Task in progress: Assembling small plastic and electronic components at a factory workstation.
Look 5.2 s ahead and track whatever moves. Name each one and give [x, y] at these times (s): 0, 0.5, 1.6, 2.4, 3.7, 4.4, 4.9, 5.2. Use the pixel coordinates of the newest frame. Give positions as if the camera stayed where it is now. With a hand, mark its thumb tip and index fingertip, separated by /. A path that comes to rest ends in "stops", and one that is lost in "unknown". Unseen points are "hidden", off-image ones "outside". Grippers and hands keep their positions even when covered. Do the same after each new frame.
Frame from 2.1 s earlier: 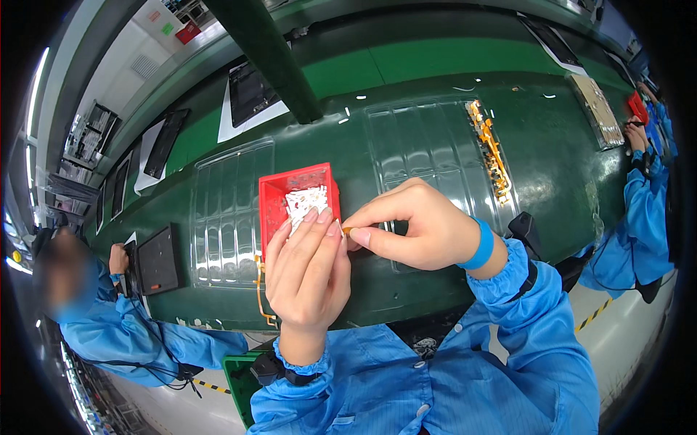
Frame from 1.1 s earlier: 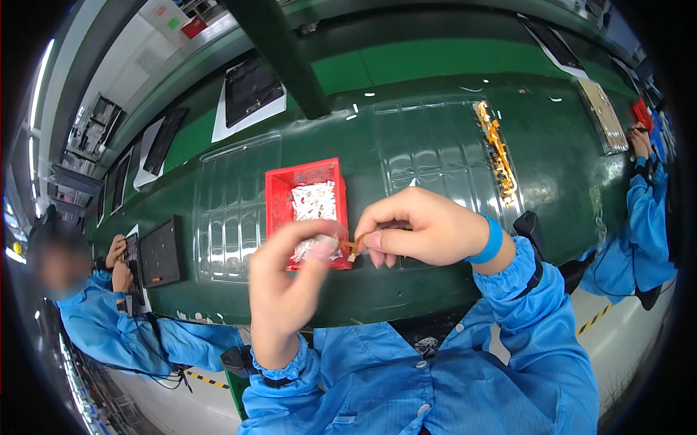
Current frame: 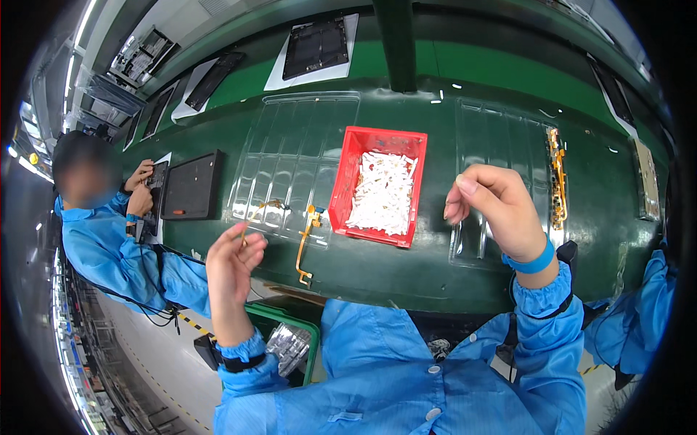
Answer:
orange flex cable: [259, 211] [275, 231] [288, 232] [271, 213] [280, 219] [277, 225] stops
left hand: [236, 236]/[243, 223] [255, 253]/[253, 249] [272, 256]/[270, 250] [272, 233]/[267, 237] [265, 226]/[261, 218] [499, 313]/[508, 300] [548, 234]/[548, 222] [551, 217]/[546, 217]
right hand: [461, 181]/[450, 201] [465, 177]/[455, 199] [306, 270]/[302, 250] [311, 268]/[304, 252] [313, 271]/[305, 259] [561, 246]/[570, 225] [554, 253]/[568, 228] [552, 254]/[559, 224]

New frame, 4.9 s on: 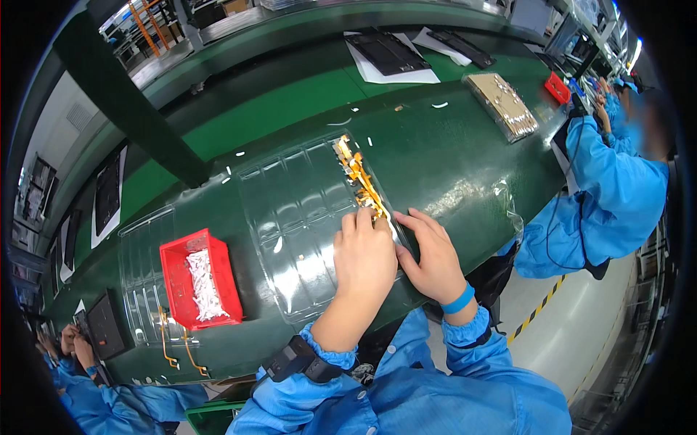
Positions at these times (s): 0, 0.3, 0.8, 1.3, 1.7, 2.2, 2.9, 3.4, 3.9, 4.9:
orange flex cable: [370, 200] [371, 209] [324, 238] [241, 368] [230, 377] [251, 362] [244, 327] [252, 326] [254, 338] [252, 349]
left hand: [386, 235]/[380, 225] [371, 223]/[369, 224] [291, 254]/[307, 265] [196, 372]/[211, 382] [197, 395]/[205, 388] [248, 360]/[237, 356] [197, 317]/[188, 307] [261, 339]/[245, 338] [252, 343]/[241, 338] [247, 349]/[246, 348]
right hand: [403, 248]/[403, 219] [401, 251]/[390, 221] [402, 250]/[394, 226] [301, 348]/[284, 356] [271, 365]/[262, 357] [259, 361]/[247, 351] [253, 318]/[252, 307] [254, 317]/[253, 306] [259, 331]/[250, 322] [278, 325]/[263, 319]

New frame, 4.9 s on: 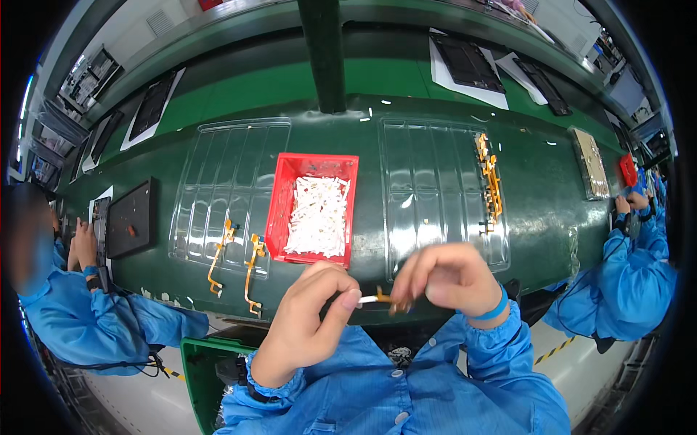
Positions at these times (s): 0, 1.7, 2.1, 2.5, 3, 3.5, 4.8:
orange flex cable: [372, 298] [417, 284] [408, 304] [407, 307] [393, 319] [382, 319] [377, 324]
left hand: [357, 298]/[355, 296] [310, 231]/[309, 207] [366, 301]/[378, 302] [373, 312]/[383, 300] [380, 312]/[380, 297] [370, 321]/[374, 320] [356, 306]/[349, 302]
right hand: [424, 277]/[409, 267] [440, 289]/[429, 290] [442, 298]/[432, 300] [446, 314]/[435, 313] [406, 324]/[396, 324] [396, 324]/[387, 321] [398, 331]/[389, 328]

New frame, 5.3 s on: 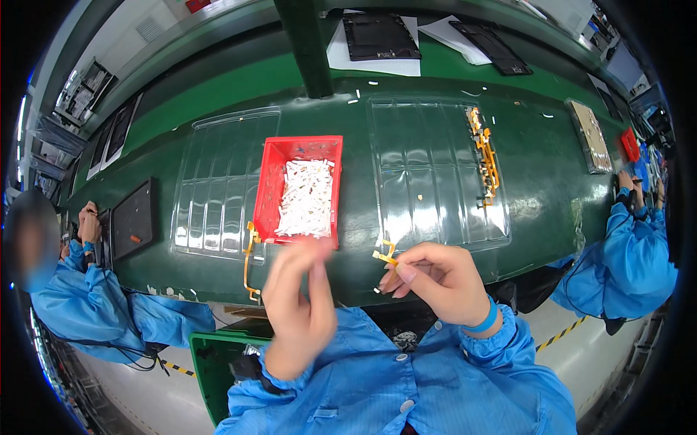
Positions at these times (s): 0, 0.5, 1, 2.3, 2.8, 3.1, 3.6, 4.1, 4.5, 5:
orange flex cable: [389, 261] [383, 265] [264, 284] [207, 254] stops
orange flex cable: hidden hidden hidden hidden [484, 174] [485, 190] [445, 190] [395, 240] [347, 286] [356, 316]
left hand: [319, 260]/[329, 237] [339, 308]/[370, 285] [271, 307]/[274, 302] [435, 292]/[443, 276] [484, 218]/[484, 206] [482, 196]/[481, 187] [418, 178]/[421, 184] [345, 232]/[367, 232] [293, 291]/[305, 286] [351, 315]/[344, 308]
right hand: [401, 271]/[391, 271] [391, 281]/[381, 271] [356, 325]/[349, 315] [504, 214]/[508, 189] [499, 220]/[495, 192] [497, 223]/[492, 193] [498, 221]/[497, 195] [459, 262]/[444, 229] [405, 273]/[388, 262] [360, 305]/[347, 291]

